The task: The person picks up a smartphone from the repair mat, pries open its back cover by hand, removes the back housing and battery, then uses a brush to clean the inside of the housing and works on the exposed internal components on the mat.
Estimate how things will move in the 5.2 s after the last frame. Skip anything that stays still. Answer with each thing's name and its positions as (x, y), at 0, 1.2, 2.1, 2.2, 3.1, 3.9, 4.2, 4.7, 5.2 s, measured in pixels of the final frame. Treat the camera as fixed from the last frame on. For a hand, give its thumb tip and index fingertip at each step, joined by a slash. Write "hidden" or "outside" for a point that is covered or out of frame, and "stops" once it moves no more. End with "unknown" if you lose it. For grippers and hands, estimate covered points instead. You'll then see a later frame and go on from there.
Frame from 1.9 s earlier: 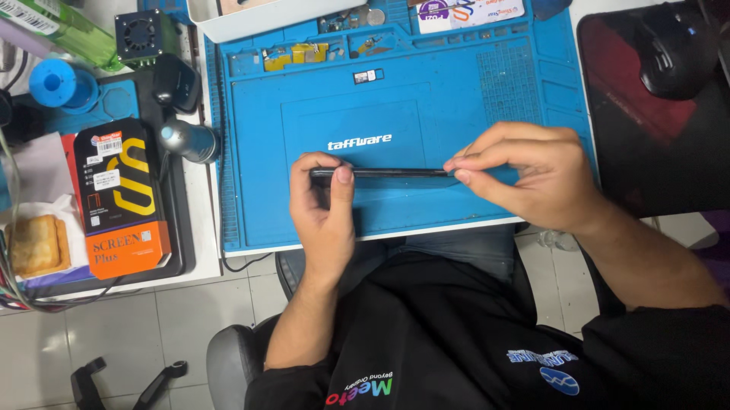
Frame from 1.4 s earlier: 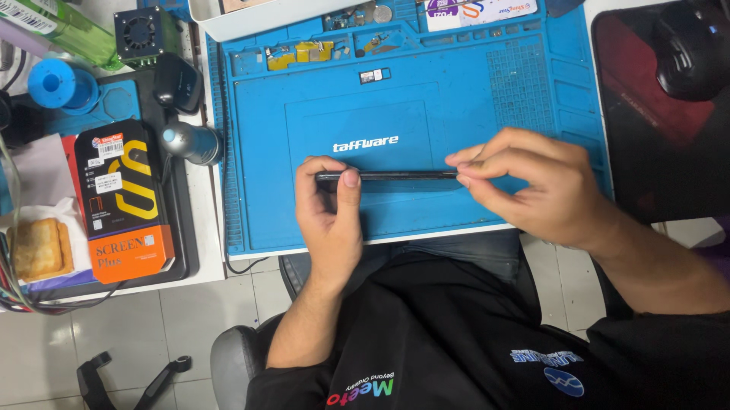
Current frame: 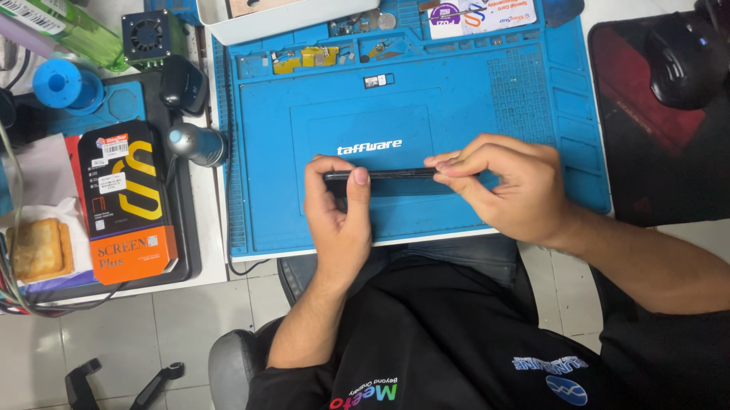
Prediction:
black smartphone: (399, 174) (396, 179) (406, 180) (404, 184) (400, 182) (398, 165) (408, 161) (402, 164) (400, 169)
thin metal pry tool: hidden hidden hidden hidden hidden hidden hidden (454, 168) (475, 157)
left hand: (363, 170)/(351, 171) (368, 177)/(354, 178) (376, 175)/(368, 176) (377, 178)/(371, 177) (364, 185)/(376, 177) (451, 179)/(373, 151) (455, 172)/(376, 147) (450, 179)/(371, 151) (450, 179)/(374, 160)
right hand: (445, 176)/(455, 176) (439, 190)/(450, 188) (446, 178)/(459, 180) (438, 187)/(452, 191) (424, 178)/(433, 178) (440, 183)/(455, 185) (504, 187)/(524, 181) (455, 171)/(474, 169) (430, 179)/(447, 189)

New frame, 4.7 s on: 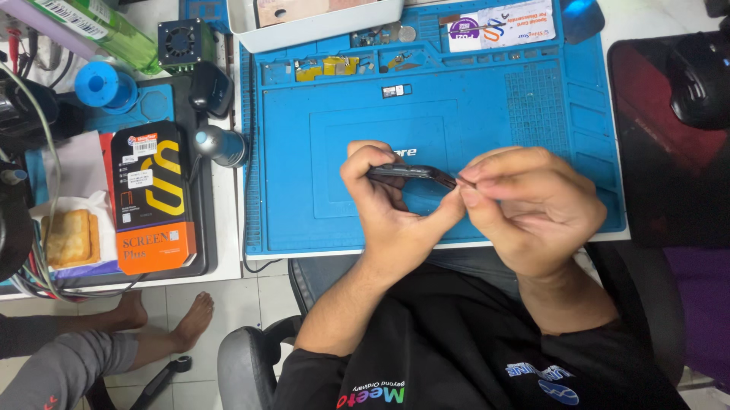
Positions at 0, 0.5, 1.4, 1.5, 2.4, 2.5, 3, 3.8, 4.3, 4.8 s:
black smartphone: (415, 174) (414, 179) (443, 166) (441, 167) (438, 164) (435, 163) (431, 153) (451, 177) (451, 175) (487, 181)
thin metal pry tool: (467, 181) (488, 171) (534, 150) (510, 165) (514, 142) hidden hidden hidden hidden hidden
left hand: (462, 191)/(386, 161) (462, 191)/(388, 170) (467, 180)/(414, 131) (465, 183)/(411, 130) (462, 180)/(411, 142) (463, 177)/(410, 140) (465, 169)/(413, 129) (489, 192)/(442, 147) (492, 185)/(451, 151) (495, 196)/(485, 163)
right hand: (467, 184)/(486, 183) (442, 191)/(459, 201) (550, 141)/(568, 127) (533, 155)/(545, 149) (484, 150)/(498, 155) (468, 158)/(478, 174) (464, 151)/(469, 161) (490, 184)/(495, 179) (459, 183)/(470, 178) (547, 170)/(558, 168)

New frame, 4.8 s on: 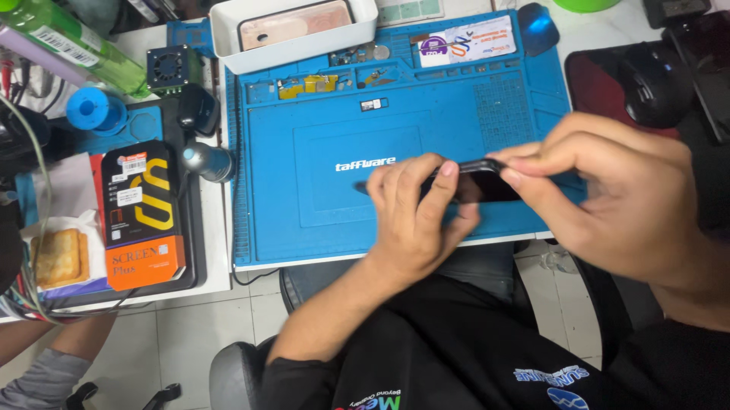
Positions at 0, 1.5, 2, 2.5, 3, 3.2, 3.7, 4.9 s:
black smartphone: (459, 182) (404, 183) (412, 182) (416, 184) (405, 180) (406, 179) (413, 173) (388, 183)
left hand: (470, 198)/(453, 165) (426, 186)/(442, 149) (381, 195)/(365, 174) (374, 183)/(374, 181) (365, 180)/(371, 182) (364, 179)/(370, 181) (368, 180)/(372, 183) (365, 181)/(368, 189)
right hand: (510, 168)/(519, 166) (470, 146)/(470, 154) (473, 173)/(483, 183) (478, 173)/(484, 169) (447, 188)/(450, 182) (443, 189)/(449, 187) (439, 171)/(438, 163) (402, 194)/(410, 191)

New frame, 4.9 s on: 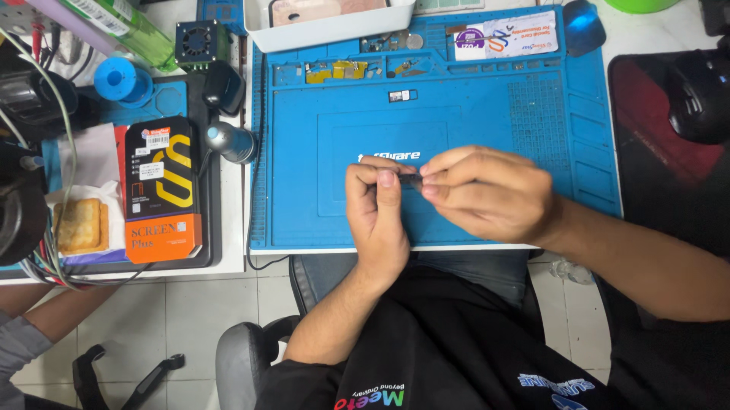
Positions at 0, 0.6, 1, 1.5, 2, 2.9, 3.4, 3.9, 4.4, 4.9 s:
black smartphone: (413, 179) (418, 174) (443, 165) (444, 167) (443, 176) (438, 169) (444, 171) (467, 175) (490, 186) (491, 188)
thin metal pry tool: hidden hidden (458, 144) (512, 170) (499, 173) hidden hidden hidden hidden hidden
left hand: (388, 175)/(390, 183) (409, 179)/(407, 176) (422, 171)/(405, 152) (486, 186)/(408, 140) (478, 188)/(406, 138) (485, 180)/(414, 134) (491, 185)/(423, 130) (492, 191)/(426, 123) (504, 200)/(464, 142) (481, 207)/(498, 137)
right hand: (426, 192)/(436, 189) (427, 167)/(431, 156) (469, 144)/(475, 135) (535, 164)/(544, 151) (508, 174)/(515, 178) (485, 151)/(483, 154) (473, 183)/(475, 171) (502, 144)/(505, 133) (522, 162)/(532, 148) (533, 172)/(553, 170)

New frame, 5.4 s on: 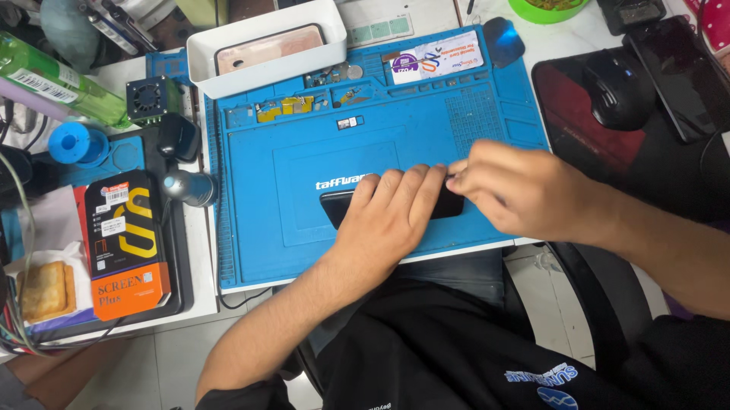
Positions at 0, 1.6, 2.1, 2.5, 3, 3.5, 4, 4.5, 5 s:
black smartphone: (394, 202) (368, 207) (349, 188) (363, 193) (364, 193) (335, 183) (344, 195) (300, 197) (306, 199)
black phone back cover: hidden (325, 209) (308, 192) (351, 193) (369, 181) (398, 117) (399, 161) (390, 160) (390, 160)
left hand: (413, 210)/(435, 164) (316, 197)/(386, 173) (348, 202)/(338, 158) (357, 199)/(347, 157) (354, 197)/(350, 156) (286, 186)/(341, 142) (290, 194)/(348, 157) (258, 198)/(297, 159) (264, 198)/(305, 161)

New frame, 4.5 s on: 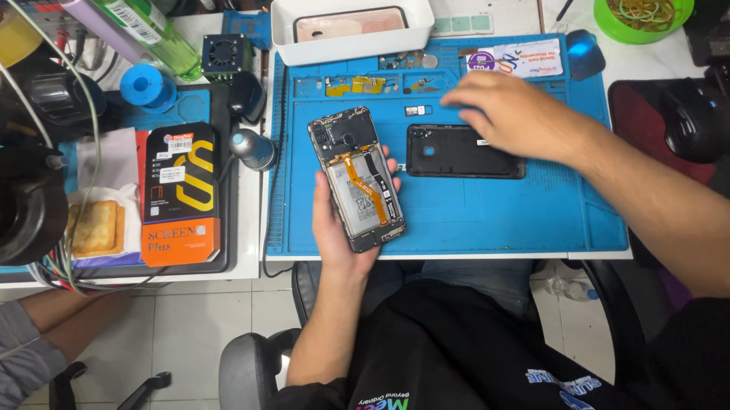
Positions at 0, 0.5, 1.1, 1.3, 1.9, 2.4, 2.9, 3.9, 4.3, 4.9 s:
black smartphone: (356, 179) (363, 181) (359, 170) (353, 147) (426, 167) (426, 171) (427, 170) (345, 161) (340, 165) (359, 176)
black phone back cover: (465, 151) (465, 151) (465, 151) (465, 151) (465, 151) (465, 151) (465, 151) (464, 152) (472, 161) (432, 168)
left hand: (316, 172)/(358, 140) (323, 173)/(367, 144) (358, 168)/(355, 140) (359, 157)/(355, 123) (429, 179)/(431, 133) (433, 184)/(421, 134) (430, 178)/(428, 140) (341, 165)/(311, 127) (334, 174)/(306, 146) (391, 172)/(421, 125)
right hand: (458, 121)/(445, 105) (416, 122)/(416, 108) (434, 110)/(430, 96) (466, 124)/(458, 102) (436, 119)/(435, 103) (433, 127)/(429, 111) (431, 122)/(428, 107) (473, 181)/(458, 114) (480, 205)/(486, 127) outside

